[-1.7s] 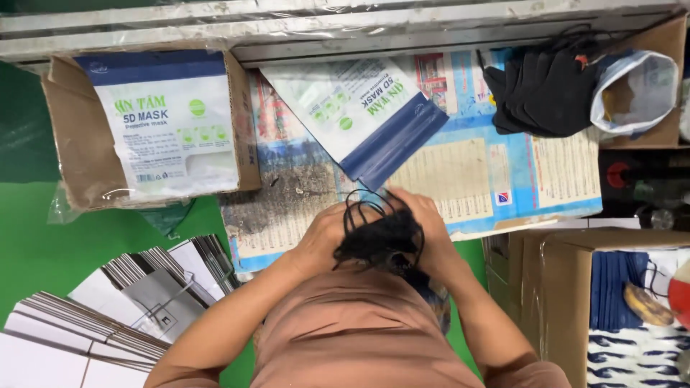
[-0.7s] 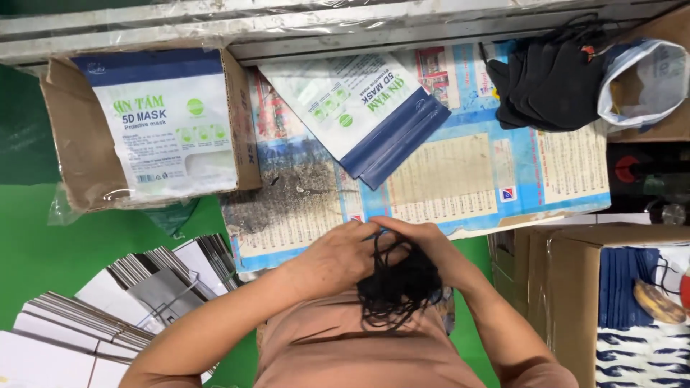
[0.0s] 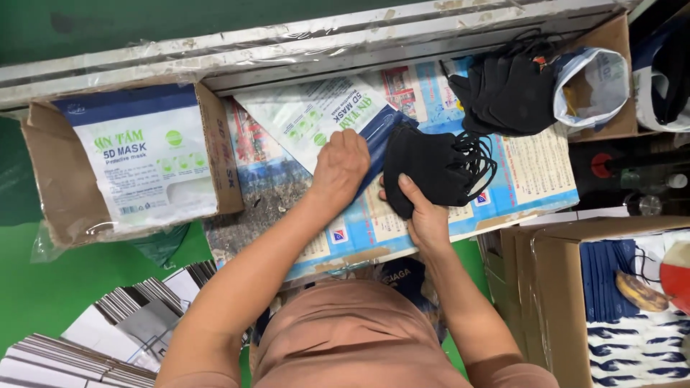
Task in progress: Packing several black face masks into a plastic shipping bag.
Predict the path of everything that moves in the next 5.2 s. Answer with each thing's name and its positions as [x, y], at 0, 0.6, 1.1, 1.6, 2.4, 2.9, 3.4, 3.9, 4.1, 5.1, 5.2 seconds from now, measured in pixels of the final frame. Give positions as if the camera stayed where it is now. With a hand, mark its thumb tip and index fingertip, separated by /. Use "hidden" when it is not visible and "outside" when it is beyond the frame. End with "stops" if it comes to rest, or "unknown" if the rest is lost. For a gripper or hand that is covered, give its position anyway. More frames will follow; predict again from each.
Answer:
stack of black face masks: [433, 167] [406, 196] [397, 236] [437, 227] hidden hidden hidden hidden hidden hidden hidden
white and blue mask pouch: [329, 124] [346, 136] [378, 172] [364, 255] [397, 261] [387, 254] [377, 244] hidden hidden hidden hidden
left hand: [353, 160]/[352, 154] [362, 153]/[355, 149] [392, 224]/[389, 197] [391, 229]/[381, 214] [411, 265]/[399, 246] [389, 247]/[370, 244] [372, 211]/[369, 206] outside [245, 130]/[255, 116] [406, 203]/[406, 199] [406, 201]/[407, 196]
right hand: [401, 179]/[399, 166] [396, 206]/[390, 197] [399, 211]/[413, 191] [414, 242]/[407, 225] [396, 243]/[390, 232] [402, 243]/[406, 234] [429, 252]/[433, 250] unknown

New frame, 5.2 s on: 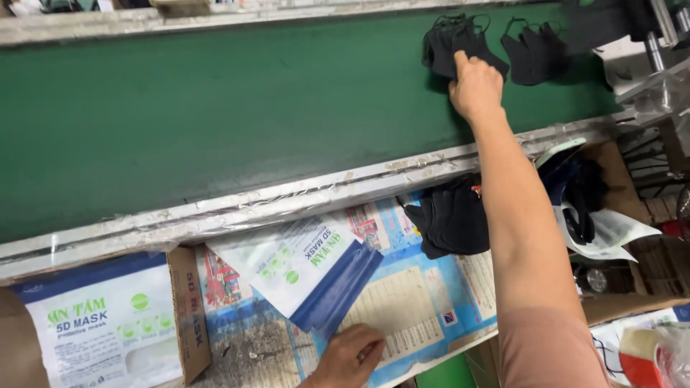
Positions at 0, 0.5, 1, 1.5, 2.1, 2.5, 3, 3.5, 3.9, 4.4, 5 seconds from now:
stack of black face masks: [458, 50] [358, 330] outside outside outside [397, 350] outside outside outside hidden hidden
white and blue mask pouch: [302, 269] [302, 269] [302, 269] [302, 269] [302, 269] [295, 277] [291, 277] [297, 320] [327, 378] outside outside
left hand: [378, 347]/[379, 342] [335, 359]/[331, 312] outside/[287, 372] outside/[310, 387] outside [315, 322]/[316, 302] [317, 317]/[316, 308] [340, 376]/[338, 374] outside outside outside
right hand: [448, 87]/[457, 61] [391, 324]/[385, 272] outside/[316, 373] outside/[323, 365] outside/[318, 371] [374, 328]/[365, 320] [357, 351]/[354, 326] [356, 365]/[355, 343] outside/[345, 380] outside outside

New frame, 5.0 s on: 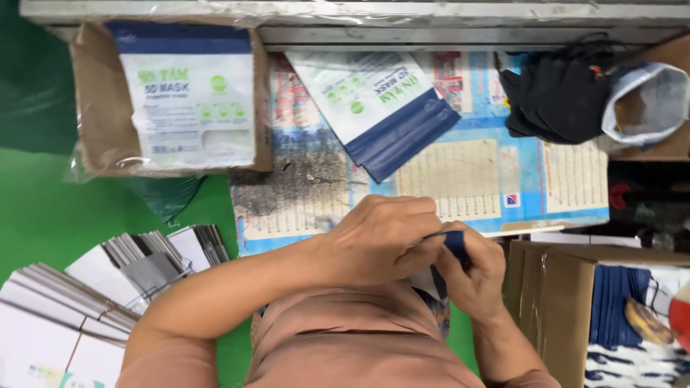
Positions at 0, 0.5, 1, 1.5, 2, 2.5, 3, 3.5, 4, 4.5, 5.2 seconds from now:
white and blue mask pouch: [440, 257] [427, 225] [432, 244] [413, 259] [399, 236] [400, 211] hidden hidden hidden hidden hidden
left hand: [434, 248]/[426, 241] [418, 209]/[406, 202] [428, 242]/[423, 226] [424, 259]/[399, 241] [397, 216]/[377, 210] [383, 184]/[379, 170] outside [391, 199]/[395, 134] [398, 187]/[400, 142] [386, 178]/[394, 133] [380, 179]/[388, 134]
right hand: [434, 246]/[434, 243] [464, 249]/[465, 235] [440, 232]/[441, 220] [425, 243]/[425, 228] [451, 238]/[451, 232] [473, 226]/[467, 220] [453, 178]/[448, 176] outside outside outside outside

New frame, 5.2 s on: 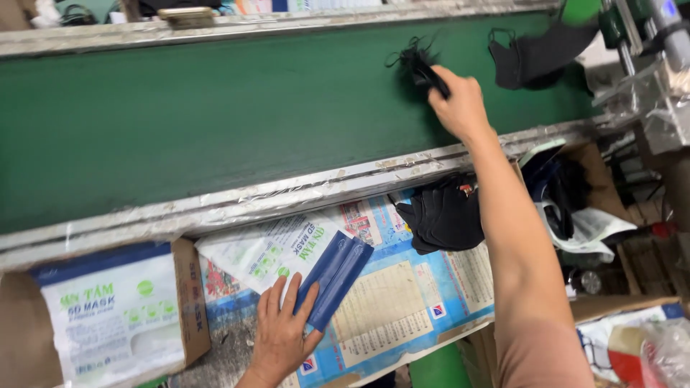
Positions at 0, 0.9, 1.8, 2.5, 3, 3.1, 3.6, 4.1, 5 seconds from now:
stack of black face masks: [424, 71] [349, 369] outside [362, 296] [353, 309] [340, 292] [365, 329] hidden hidden
white and blue mask pouch: [293, 259] [293, 259] [293, 259] [275, 257] [279, 261] [270, 259] [292, 290] [331, 345] [327, 380]
left hand: [318, 327]/[312, 285] [260, 381]/[297, 327] outside/[311, 365] [299, 292]/[301, 271] [304, 286]/[302, 283] [311, 294]/[310, 287] [333, 338]/[327, 335] outside/[351, 375] [339, 371]/[328, 369]
right hand: [434, 95]/[435, 73] [375, 384]/[360, 342] [339, 367]/[320, 340] [368, 292]/[361, 283] [349, 306]/[350, 281] [343, 300]/[344, 281] [354, 324]/[351, 308] [360, 367]/[345, 345] [342, 368]/[340, 361]

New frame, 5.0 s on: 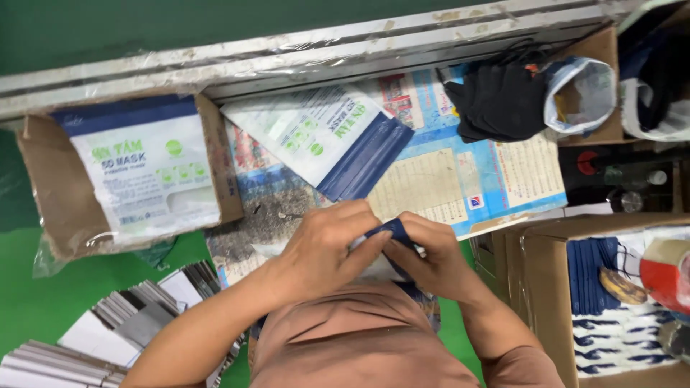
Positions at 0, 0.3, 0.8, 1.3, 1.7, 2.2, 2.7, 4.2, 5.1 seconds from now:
white and blue mask pouch: [372, 250] [363, 238] [361, 244] outside hidden hidden hidden hidden hidden
left hand: [388, 242]/[375, 239] [363, 220]/[350, 219] [361, 204]/[359, 198] outside [360, 200]/[363, 196] [416, 225]/[415, 225] [435, 222]/[434, 221] [432, 219]/[432, 217] [429, 217]/[429, 214]
right hand: [385, 244]/[384, 237] [399, 247]/[397, 244] [414, 267]/[416, 266] [426, 204]/[420, 208] [402, 80]/[405, 67] outside outside outside outside

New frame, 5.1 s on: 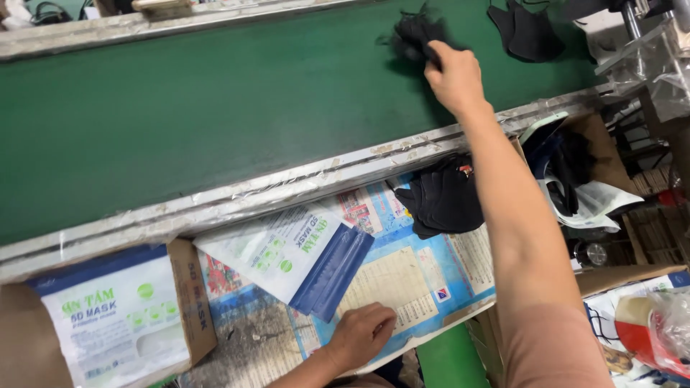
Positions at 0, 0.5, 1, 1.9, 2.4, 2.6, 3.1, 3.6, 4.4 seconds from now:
stack of black face masks: [418, 39] [309, 313] [366, 371] [305, 387] outside [331, 353] [365, 291] [372, 327] outside
left hand: [392, 324]/[392, 321] [323, 311]/[317, 287] [255, 360]/[295, 333] [311, 379]/[314, 348] [308, 378]/[320, 352] [299, 324]/[307, 305] [295, 274]/[297, 268] [319, 348]/[311, 275] [337, 356]/[341, 341]
right hand: [429, 68]/[431, 50] [365, 312]/[359, 270] outside/[347, 330] [331, 367]/[321, 337] [336, 357]/[321, 326] [352, 324]/[338, 302] [359, 282]/[355, 275] [372, 316]/[374, 296] [359, 353]/[339, 319]

